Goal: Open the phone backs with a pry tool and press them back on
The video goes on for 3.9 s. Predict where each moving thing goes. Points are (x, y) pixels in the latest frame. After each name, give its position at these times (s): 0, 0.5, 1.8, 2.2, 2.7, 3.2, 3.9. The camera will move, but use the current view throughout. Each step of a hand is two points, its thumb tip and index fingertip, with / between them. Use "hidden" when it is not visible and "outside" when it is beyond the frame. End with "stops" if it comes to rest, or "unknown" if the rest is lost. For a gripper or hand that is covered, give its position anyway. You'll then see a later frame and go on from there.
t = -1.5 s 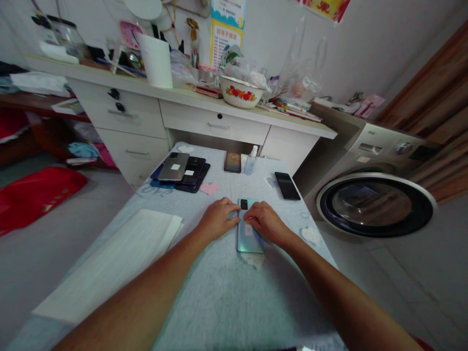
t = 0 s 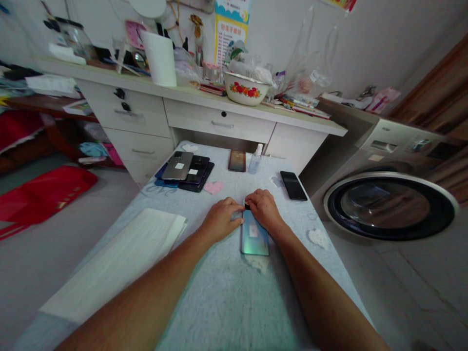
left hand: (242, 220)/(246, 210) (242, 220)/(245, 211) (235, 219)/(240, 206) stops
right hand: (250, 201)/(245, 202) (250, 204)/(243, 205) (246, 213)/(239, 216) (246, 223)/(240, 228) (247, 238)/(242, 247) (246, 227)/(241, 230) (248, 252)/(245, 263)

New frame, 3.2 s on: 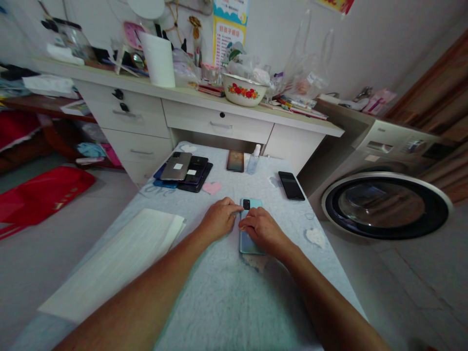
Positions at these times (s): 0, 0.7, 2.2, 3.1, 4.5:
right hand: (244, 226)/(239, 230) (246, 251)/(243, 262) (260, 210)/(255, 211) (261, 219)/(257, 223) (263, 206)/(259, 206)

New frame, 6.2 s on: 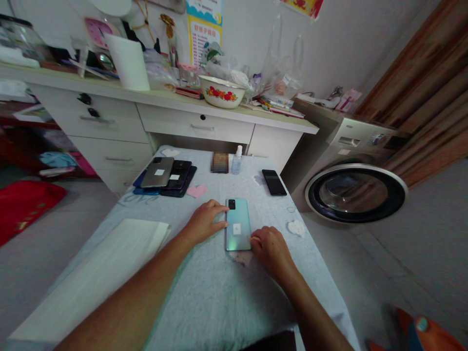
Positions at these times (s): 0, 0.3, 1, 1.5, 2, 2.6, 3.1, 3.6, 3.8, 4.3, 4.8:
light teal smartphone: (238, 224) (238, 225) (238, 224) (238, 224) (238, 224) (240, 222) (242, 221) (250, 218) (255, 218) (264, 215) (279, 188)
small orange cloth: (255, 240) (256, 246) (253, 222) (253, 223) (253, 223) (254, 224) (258, 227) (263, 218) (271, 215) (287, 208) (300, 203)
left hand: (226, 224)/(231, 211) (226, 223)/(231, 210) (222, 217)/(223, 220) (224, 220)/(227, 221) (225, 221)/(227, 219) (229, 218)/(230, 215) (232, 215)/(233, 210) (242, 222)/(245, 215) (248, 229)/(253, 223) (244, 228)/(247, 225) (244, 232)/(248, 230)
right hand: (255, 238)/(253, 246) (255, 245)/(254, 253) (250, 218)/(250, 224) (252, 222)/(248, 224) (251, 224)/(247, 227) (251, 224)/(247, 226) (253, 214)/(251, 222) (247, 217)/(250, 218) (253, 218)/(256, 225) (270, 214)/(276, 221) (286, 189)/(288, 194)

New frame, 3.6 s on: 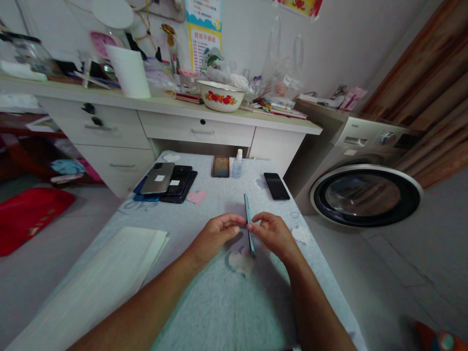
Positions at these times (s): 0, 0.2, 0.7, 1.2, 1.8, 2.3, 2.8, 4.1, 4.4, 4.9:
light teal smartphone: (249, 225) (255, 225) (265, 222) (281, 192) (279, 185) stops
small orange cloth: (264, 225) (273, 221) (289, 214) (303, 207) (300, 199) (299, 198) (299, 200) hidden (248, 215) (244, 217)
left hand: (241, 230)/(244, 222) (247, 237)/(253, 230) (244, 236)/(248, 232) (244, 240)/(249, 237) (245, 242)/(249, 238) (245, 242)/(249, 239) (245, 242)/(249, 240) (234, 228)/(238, 226) (224, 226)/(231, 222) (218, 225)/(222, 220)
right hand: (247, 225)/(251, 225) (253, 225)/(257, 232) (271, 221)/(278, 228) (288, 193)/(290, 199) (288, 187)/(291, 192) (285, 188)/(290, 194) (285, 190)/(289, 197) (250, 219)/(243, 205) (246, 216)/(243, 212) (241, 217)/(240, 213)

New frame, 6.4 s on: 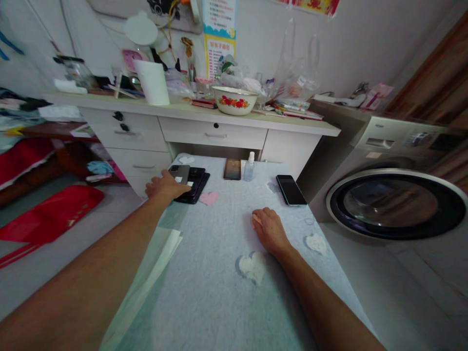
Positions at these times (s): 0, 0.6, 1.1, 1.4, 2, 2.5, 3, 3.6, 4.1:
silver-grey smartphone: (182, 179) (192, 181) (230, 215) (234, 229) (236, 232) (239, 236) (244, 246) stops
right hand: (255, 218)/(252, 218) (255, 218)/(252, 218) (260, 214)/(258, 210) (260, 215)/(256, 214) (252, 221)/(252, 221) (254, 220)/(254, 218) (257, 218)/(255, 215) (255, 231)/(249, 226) (256, 222)/(251, 221)

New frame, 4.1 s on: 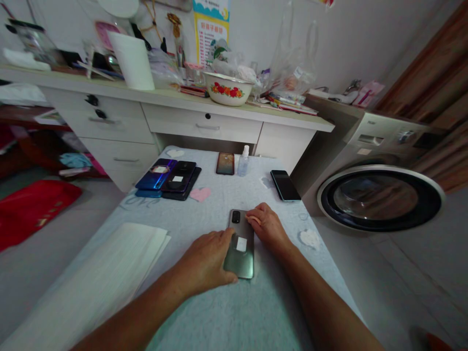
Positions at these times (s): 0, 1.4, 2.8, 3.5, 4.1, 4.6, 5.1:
small orange cloth: (253, 219) (254, 223) (254, 217) (256, 223) (249, 226) (250, 229) (246, 215)
left hand: (233, 278)/(236, 237) (233, 275)/(236, 246) (229, 281)/(230, 219) stops
right hand: (250, 218)/(245, 218) (249, 222)/(245, 224) (250, 215)/(247, 216) (253, 223)/(249, 225) (245, 225)/(242, 226) (245, 228)/(240, 232) (243, 214)/(238, 218)

